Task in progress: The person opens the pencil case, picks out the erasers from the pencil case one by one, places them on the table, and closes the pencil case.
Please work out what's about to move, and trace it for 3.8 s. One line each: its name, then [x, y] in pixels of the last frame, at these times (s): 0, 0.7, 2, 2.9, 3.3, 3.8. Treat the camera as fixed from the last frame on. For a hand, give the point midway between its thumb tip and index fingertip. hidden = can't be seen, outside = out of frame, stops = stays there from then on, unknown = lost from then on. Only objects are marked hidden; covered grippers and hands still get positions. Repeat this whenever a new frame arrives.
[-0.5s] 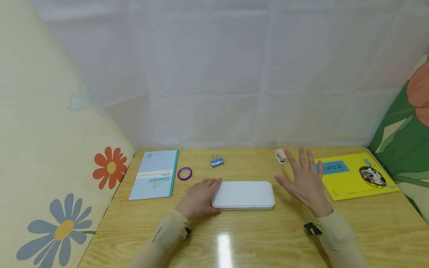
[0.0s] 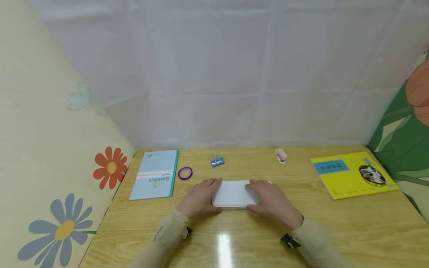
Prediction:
white pencil case: [243, 194] [243, 194] [242, 193] [243, 189] [243, 184] [243, 182]
left hand: [208, 193] [208, 193] [207, 189] [202, 183] stops
right hand: [234, 194] [234, 195] [230, 192] [231, 171] [229, 159] [228, 154]

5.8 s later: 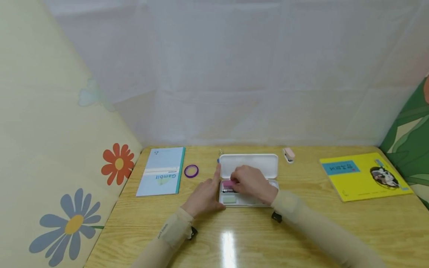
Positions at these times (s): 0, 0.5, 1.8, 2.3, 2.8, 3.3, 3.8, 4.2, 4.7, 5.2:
mauve pink eraser: [230, 184] [262, 171] [301, 173] stops
peach pink eraser: [252, 188] [252, 188] [252, 188] [252, 188] [252, 188] [252, 188] [251, 187] [254, 186] [284, 180] [314, 179]
right hand: [219, 184] [250, 172] [287, 172] [285, 171] [268, 172] [240, 185] [237, 187] [240, 185] [270, 178] [300, 176]

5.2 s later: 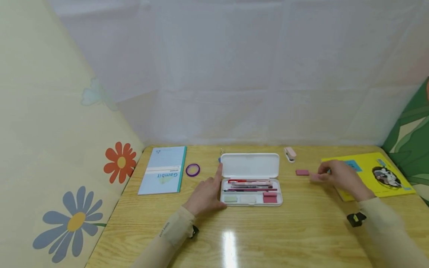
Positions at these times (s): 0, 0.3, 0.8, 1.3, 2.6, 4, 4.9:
right hand: [302, 176] [306, 176] [304, 175] [297, 171] [220, 198] [216, 199] [217, 193]

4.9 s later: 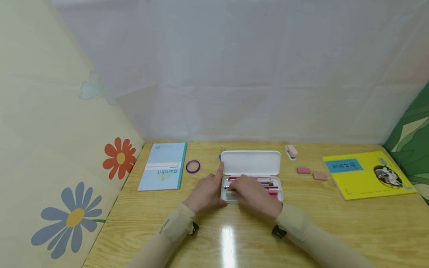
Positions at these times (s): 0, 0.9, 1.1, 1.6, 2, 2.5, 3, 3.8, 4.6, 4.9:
pale green eraser: [231, 194] [291, 181] [298, 185] stops
white eraser: [248, 197] [248, 197] [248, 197] [248, 197] [248, 197] [248, 197] [248, 197] [248, 196] [270, 185] [293, 181]
right hand: [217, 191] [275, 179] [282, 182] [284, 183] [276, 179] [251, 188] [235, 194] [232, 194] [257, 183] [278, 178]

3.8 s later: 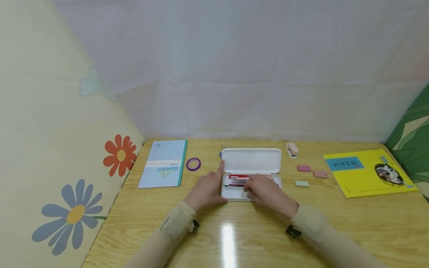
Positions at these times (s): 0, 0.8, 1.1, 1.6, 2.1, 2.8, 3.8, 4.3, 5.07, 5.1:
white eraser: [249, 194] [271, 183] [294, 179] [322, 181] [323, 183] stops
bright pink eraser: [271, 189] [271, 189] [271, 189] [271, 189] [271, 189] [271, 189] [271, 189] [271, 189] [287, 185] [290, 185]
right hand: [233, 192] [257, 181] [278, 176] [303, 179] [305, 181] [297, 178] [258, 189] [257, 190] [273, 183] [275, 183]

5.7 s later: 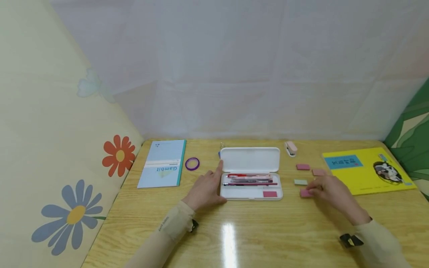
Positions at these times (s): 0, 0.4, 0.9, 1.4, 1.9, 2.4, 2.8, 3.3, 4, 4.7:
dark pink eraser: [270, 194] [270, 194] [270, 194] [270, 194] [270, 194] [270, 194] [270, 195] [278, 189] [326, 193] [329, 193]
right hand: [291, 190] [291, 192] [290, 191] [274, 186] [257, 192] [254, 193] [253, 194] [264, 186] [307, 190] [310, 191]

